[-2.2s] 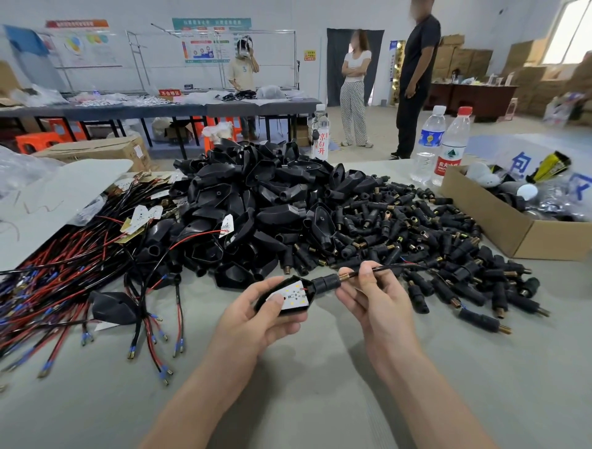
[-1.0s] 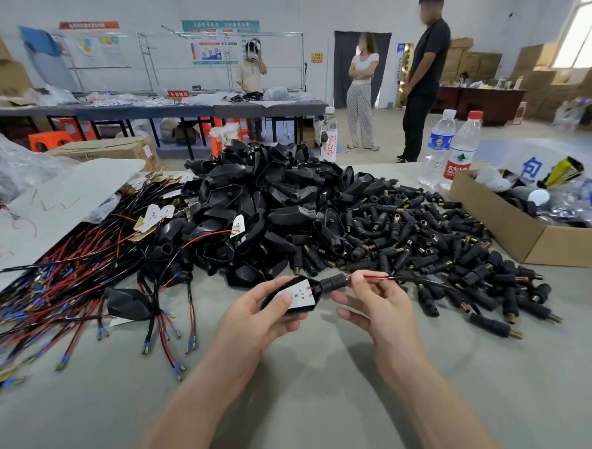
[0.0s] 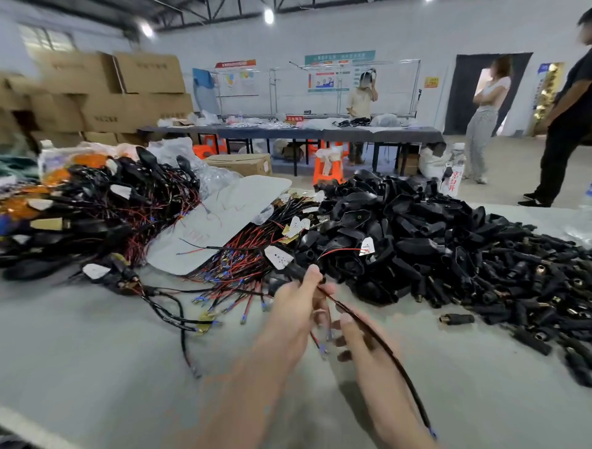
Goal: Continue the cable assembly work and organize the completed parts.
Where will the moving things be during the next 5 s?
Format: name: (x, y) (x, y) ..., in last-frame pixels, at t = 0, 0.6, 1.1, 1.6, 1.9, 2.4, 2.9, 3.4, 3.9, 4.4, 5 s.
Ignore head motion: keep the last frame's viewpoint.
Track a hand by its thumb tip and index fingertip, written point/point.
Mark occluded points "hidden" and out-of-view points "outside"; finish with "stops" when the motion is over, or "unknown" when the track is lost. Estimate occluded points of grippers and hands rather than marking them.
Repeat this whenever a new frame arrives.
assembled black lamp with stem and cable: (314, 285) (139, 286) (148, 282) (148, 282) (148, 282) hidden hidden hidden hidden hidden hidden
LED board with red and black cable: (319, 259) (319, 259) (319, 259) (311, 277) (309, 270) (381, 280) (371, 276) (322, 275) (316, 273) (356, 281) (377, 299)
black plastic lamp housing: (373, 292) (373, 292) (373, 292) (373, 292) (373, 292) (373, 292) (373, 292) (373, 293) (367, 312) (477, 348) (449, 332)
left hand: (316, 268)/(330, 286) (145, 272)/(140, 267) (310, 302)/(309, 287) (309, 282)/(301, 271) (309, 267)/(311, 273) (379, 284)/(398, 293) (378, 283)/(393, 277) (328, 267)/(340, 261) (323, 269)/(333, 262) (368, 282)/(375, 275) (404, 310)/(407, 303)
right hand: (340, 318)/(328, 315) (284, 346)/(267, 335) (432, 335)/(422, 320) (444, 328)/(434, 315) (469, 331)/(458, 314) (447, 339)/(456, 314) (446, 327)/(445, 314) (375, 305)/(383, 288) (376, 309)/(377, 304) (469, 351)/(464, 310) (459, 319)/(442, 310)

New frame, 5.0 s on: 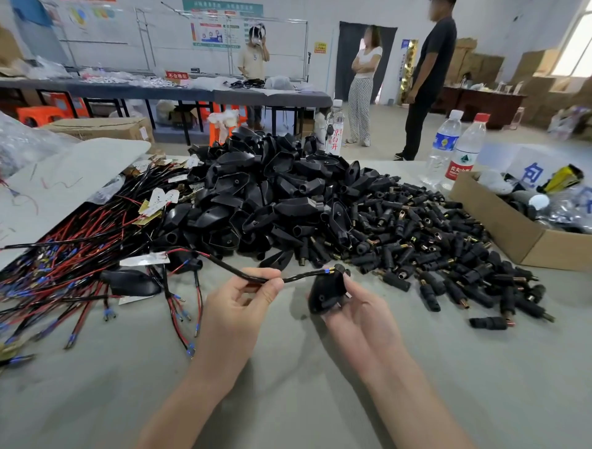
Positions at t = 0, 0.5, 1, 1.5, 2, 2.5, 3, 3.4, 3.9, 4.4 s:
LED board with red and black cable: (242, 275) (244, 278) (251, 282) (257, 286) (303, 280) (323, 278) (338, 279) (331, 278) (341, 276) (346, 274)
black plastic lamp housing: (327, 291) (314, 279) (302, 283) (284, 301) (268, 288) (262, 283) (267, 286) (273, 291) (289, 294) (295, 303)
left hand: (277, 279)/(278, 272) (281, 286)/(282, 281) (290, 289)/(290, 283) (288, 295)/(288, 275) (267, 276)/(279, 277) (249, 263)/(265, 266) (263, 275)/(269, 268) (267, 278)/(274, 273) (269, 283)/(283, 278) (272, 288)/(291, 279)
right hand: (336, 276)/(322, 269) (330, 283)/(326, 261) (314, 288)/(312, 265) (320, 278)/(305, 271) (355, 266)/(346, 260) (381, 267)/(373, 257) (401, 260)/(394, 253) (309, 274)/(297, 280) (341, 268)/(326, 279) (352, 265)/(339, 276)

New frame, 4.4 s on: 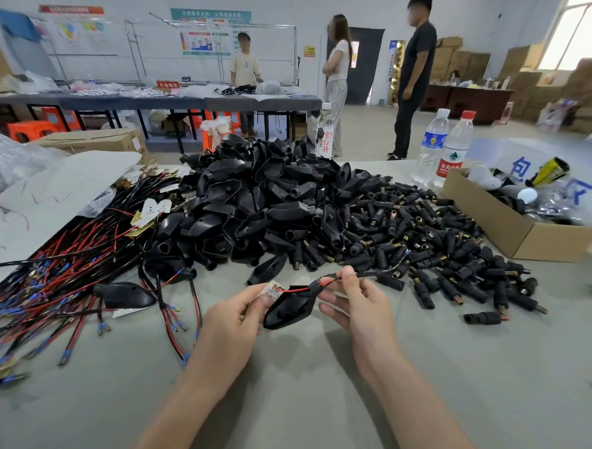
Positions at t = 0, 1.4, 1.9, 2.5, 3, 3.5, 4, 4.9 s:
LED board with red and black cable: (339, 276) (315, 289) (332, 314) (357, 320) (354, 321) (356, 322) (351, 324) (356, 324)
black plastic lamp housing: (290, 306) (272, 317) (285, 327) (285, 332) (288, 332) (282, 334) (273, 339) (282, 334)
left hand: (266, 293)/(283, 284) (255, 291)/(270, 270) (264, 295)/(283, 303) (275, 295)/(293, 287) (276, 297)/(284, 271) (262, 294)/(279, 299) (255, 284)/(271, 290) (243, 287)/(261, 286)
right hand: (345, 267)/(332, 278) (289, 304)/(292, 299) (339, 283)/(386, 268) (284, 296)/(287, 304) (280, 300)/(279, 300) (294, 298)/(294, 299) (277, 304)/(275, 307) (289, 305)/(274, 304)

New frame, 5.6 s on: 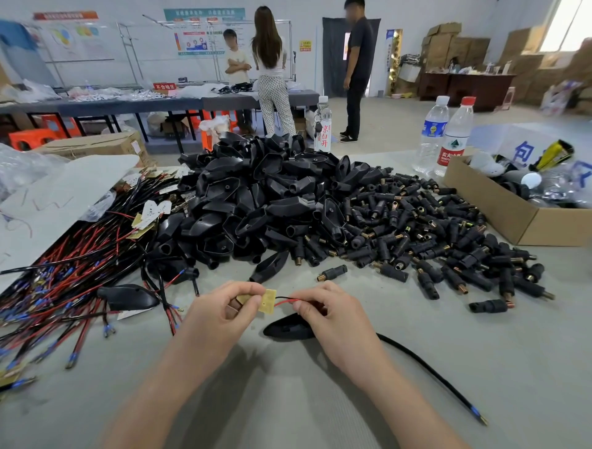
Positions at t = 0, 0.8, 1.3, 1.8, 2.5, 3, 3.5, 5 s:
LED board with red and black cable: (377, 336) (319, 312) (327, 310) (381, 320) (383, 320) (385, 322) stops
black plastic lamp housing: (289, 328) (287, 308) (277, 305) (277, 310) (277, 311) (278, 313) (278, 312) (280, 308)
left hand: (257, 299)/(266, 289) (244, 287)/(255, 282) (260, 297)/(267, 280) (259, 294)/(271, 278) (252, 308)/(266, 306) (257, 296)/(267, 287) (260, 295)/(268, 287) (256, 301)/(267, 300)
right hand: (296, 300)/(285, 296) (321, 307)/(312, 305) (339, 314)/(302, 301) (307, 306)/(300, 299) (315, 303)/(301, 297) (312, 301)/(300, 297) (312, 308)/(302, 299) (315, 304)/(300, 292)

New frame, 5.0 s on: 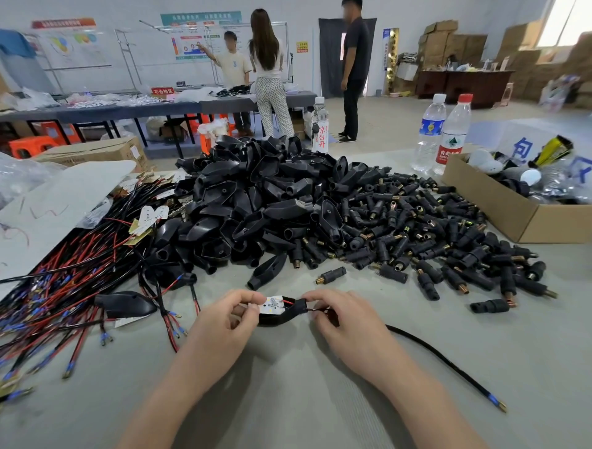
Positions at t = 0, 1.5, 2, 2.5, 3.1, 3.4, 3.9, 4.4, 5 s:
black plastic lamp housing: (278, 312) (278, 320) (276, 318) (278, 317) (282, 316) (283, 317) (282, 319) (285, 322) (270, 323)
left hand: (254, 306)/(265, 305) (272, 312)/(276, 308) (277, 313)/(279, 305) (271, 309)/(282, 302) (271, 307)/(285, 300) (266, 307)/(281, 306) (266, 306)/(277, 305) (269, 307)/(282, 306) (285, 326)/(288, 309)
right hand: (314, 307)/(299, 295) (305, 304)/(292, 308) (308, 307)/(294, 311) (312, 304)/(296, 303) (325, 306)/(305, 302) (327, 307)/(304, 302) (318, 308)/(302, 307) (321, 311)/(301, 309) (302, 310)/(291, 297)

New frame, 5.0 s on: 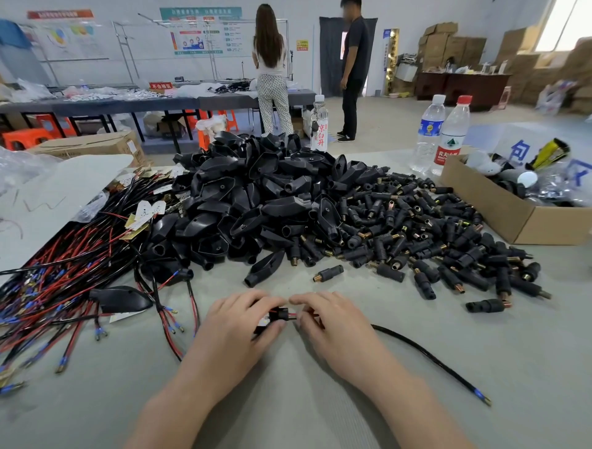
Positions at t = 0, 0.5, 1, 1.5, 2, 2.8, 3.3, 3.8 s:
LED board with red and black cable: (372, 326) (302, 305) (290, 304) (271, 300) (271, 305) (201, 319) (185, 335) (185, 338)
black plastic lamp housing: (266, 320) (207, 307) (166, 317) (141, 341) (142, 341) (88, 360) (72, 366) (75, 361)
black rubber stem with brass thread: (328, 273) (328, 273) (328, 273) (328, 273) (328, 273) (328, 273) (324, 275) (347, 280)
left hand: (282, 323)/(285, 306) (219, 302)/(220, 299) (290, 307)/(298, 299) (265, 302)/(264, 308) (266, 305)/(260, 316) (286, 310)/(289, 308) (274, 303)/(270, 313) (275, 301)/(271, 313)
right hand: (299, 307)/(288, 295) (317, 303)/(304, 294) (300, 302)/(294, 300) (321, 297)/(310, 282) (333, 301)/(315, 293) (314, 301)/(303, 305) (320, 281)/(318, 260) (349, 272)/(347, 266)

